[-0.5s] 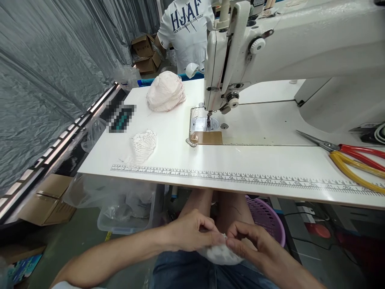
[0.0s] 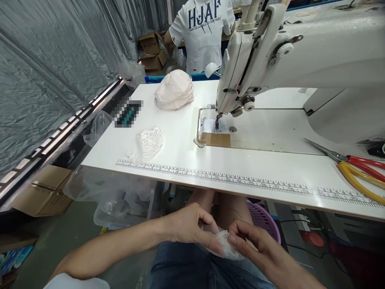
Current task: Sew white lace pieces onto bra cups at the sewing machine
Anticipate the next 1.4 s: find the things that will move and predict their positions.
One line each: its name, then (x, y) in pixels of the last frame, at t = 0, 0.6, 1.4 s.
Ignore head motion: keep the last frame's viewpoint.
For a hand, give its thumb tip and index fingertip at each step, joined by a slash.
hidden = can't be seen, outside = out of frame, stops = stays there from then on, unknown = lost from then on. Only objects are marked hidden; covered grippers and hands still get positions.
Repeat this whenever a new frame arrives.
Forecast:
white lace mesh bra cup: (225, 245) (197, 187) (210, 148)
left hand: (227, 255)/(221, 243) (217, 169)/(208, 169) (217, 137)/(214, 134)
right hand: (227, 234)/(234, 248) (219, 165)/(226, 178) (238, 131)/(226, 136)

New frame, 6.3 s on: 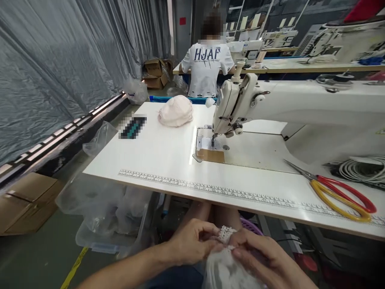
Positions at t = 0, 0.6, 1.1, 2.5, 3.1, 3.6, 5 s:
white lace mesh bra cup: (227, 263) (223, 262) (222, 249) (211, 263) (210, 266) (215, 267) (216, 277)
left hand: (224, 247)/(223, 251) (220, 247)/(225, 263) (223, 258)/(220, 250) (210, 276)/(205, 264) (207, 277)/(207, 265) (219, 273)/(205, 268) (224, 278)/(216, 271)

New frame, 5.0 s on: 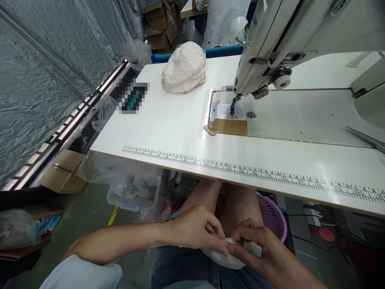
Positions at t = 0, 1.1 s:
white lace mesh bra cup: (226, 254) (265, 266)
left hand: (236, 261)/(226, 248) (284, 275)/(261, 258)
right hand: (227, 242)/(233, 255) (268, 260)/(269, 268)

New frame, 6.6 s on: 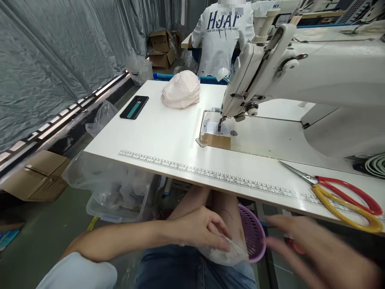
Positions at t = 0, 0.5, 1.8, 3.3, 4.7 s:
white lace mesh bra cup: (225, 252) (215, 248) (205, 240) (204, 236) (206, 237)
left hand: (235, 254)/(229, 239) (217, 255)/(219, 244) (201, 239)/(206, 237) (207, 235)/(208, 233) (208, 237)/(206, 234)

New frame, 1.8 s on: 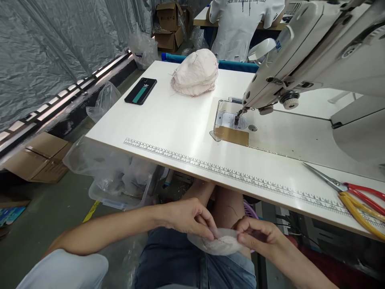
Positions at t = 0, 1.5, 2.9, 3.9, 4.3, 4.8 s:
left hand: (215, 242)/(218, 239) (223, 239)/(221, 234) (224, 241)/(218, 236) (225, 249)/(219, 241) (225, 249)/(218, 242) (220, 247)/(216, 241)
right hand: (236, 235)/(238, 243) (230, 228)/(232, 239) (226, 239)/(231, 241) (232, 244)/(230, 246) (227, 245)/(227, 245) (227, 247)/(229, 248)

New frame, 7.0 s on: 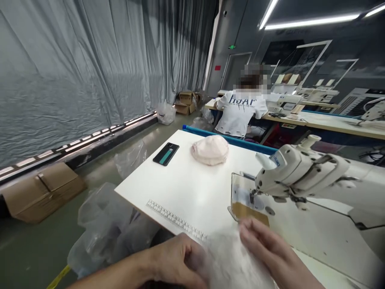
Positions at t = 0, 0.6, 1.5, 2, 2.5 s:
white lace mesh bra cup: (232, 262) (213, 149) hidden hidden hidden
stack of pale pink bra cups: (210, 149) (212, 155) (228, 230) (240, 233) (254, 245)
left hand: outside/(212, 287) (213, 140)/(208, 137) (237, 203)/(239, 199) (243, 208)/(243, 194) (272, 254)/(270, 255)
right hand: (242, 231)/(244, 245) (226, 139)/(227, 139) (268, 250)/(267, 229) (296, 268)/(293, 256) (301, 271)/(286, 253)

